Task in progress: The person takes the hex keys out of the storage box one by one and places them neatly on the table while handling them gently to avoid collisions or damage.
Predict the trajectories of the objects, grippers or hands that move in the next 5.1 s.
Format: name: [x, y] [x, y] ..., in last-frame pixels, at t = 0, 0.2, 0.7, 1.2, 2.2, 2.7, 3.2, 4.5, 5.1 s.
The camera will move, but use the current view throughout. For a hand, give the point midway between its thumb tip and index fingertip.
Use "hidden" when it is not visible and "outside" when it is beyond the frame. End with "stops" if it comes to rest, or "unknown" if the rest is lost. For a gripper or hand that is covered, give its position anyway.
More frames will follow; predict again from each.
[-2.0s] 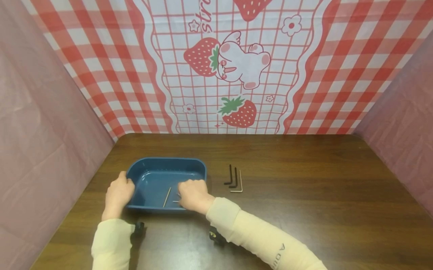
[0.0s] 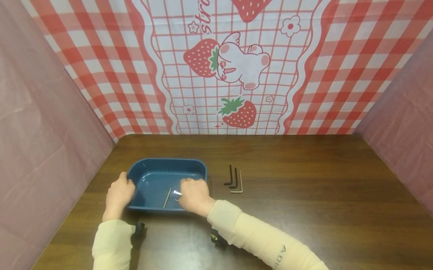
thick silver hex key: [178, 193] [178, 192] [178, 186] [179, 182] [212, 171] [231, 170] [242, 180] [246, 191] [246, 192]
right hand: [188, 194] [188, 192] [187, 188] [186, 184] [215, 167] [235, 169] [246, 175] [249, 184] [249, 183]

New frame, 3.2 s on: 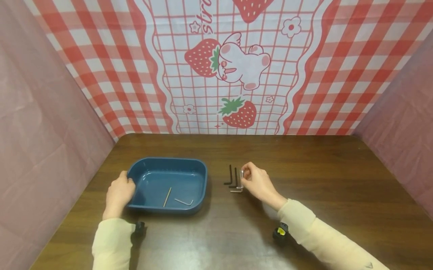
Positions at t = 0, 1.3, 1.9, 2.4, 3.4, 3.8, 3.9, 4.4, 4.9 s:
thick silver hex key: [242, 179] [246, 191] [246, 191] [245, 194] [246, 190] stops
right hand: [246, 175] [249, 183] [249, 183] [247, 178] [202, 173] [192, 179] [190, 181] [186, 187] [181, 199]

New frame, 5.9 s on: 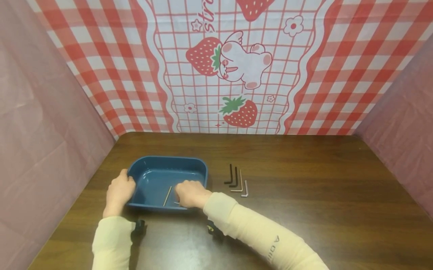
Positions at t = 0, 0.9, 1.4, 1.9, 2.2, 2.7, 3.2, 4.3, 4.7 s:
thin silver hex key: [177, 202] [178, 200] [178, 196] [177, 193] [177, 189] [176, 186] [180, 182] [217, 166] [236, 170]
right hand: [186, 201] [184, 202] [185, 199] [184, 195] [184, 193] [182, 188] [186, 185] [220, 162] [240, 165]

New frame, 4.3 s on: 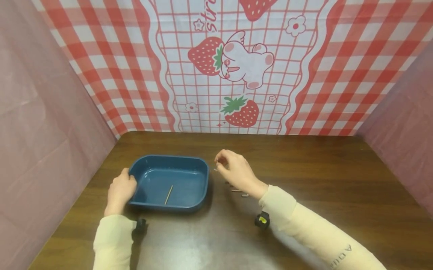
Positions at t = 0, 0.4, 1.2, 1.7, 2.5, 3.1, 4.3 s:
thin silver hex key: [218, 166] [237, 170] [253, 193] [253, 194] [253, 194] [253, 194] hidden
right hand: [221, 162] [241, 165] [256, 182] [257, 185] [256, 186] [255, 183] [216, 169]

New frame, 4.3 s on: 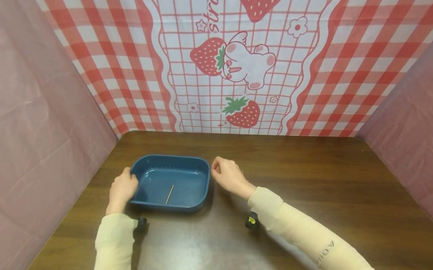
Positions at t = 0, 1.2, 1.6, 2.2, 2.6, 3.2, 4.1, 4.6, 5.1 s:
long gold hex key: [170, 194] [170, 194] [169, 197] [168, 194] [170, 193] [170, 190] [187, 171] [202, 172] [218, 171]
right hand: [217, 169] [183, 187] [176, 191] [177, 192] [180, 192] [179, 192] [192, 171] [204, 166] [220, 164]

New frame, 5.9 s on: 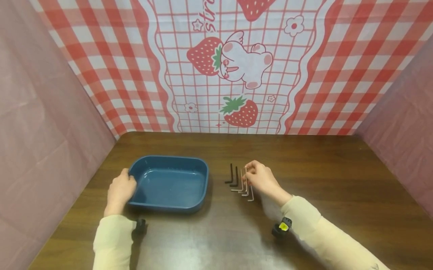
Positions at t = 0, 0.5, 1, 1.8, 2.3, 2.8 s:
long gold hex key: [246, 180] [254, 191] [259, 194] [259, 193] [259, 193] [259, 198]
right hand: [250, 171] [258, 181] [262, 185] stops

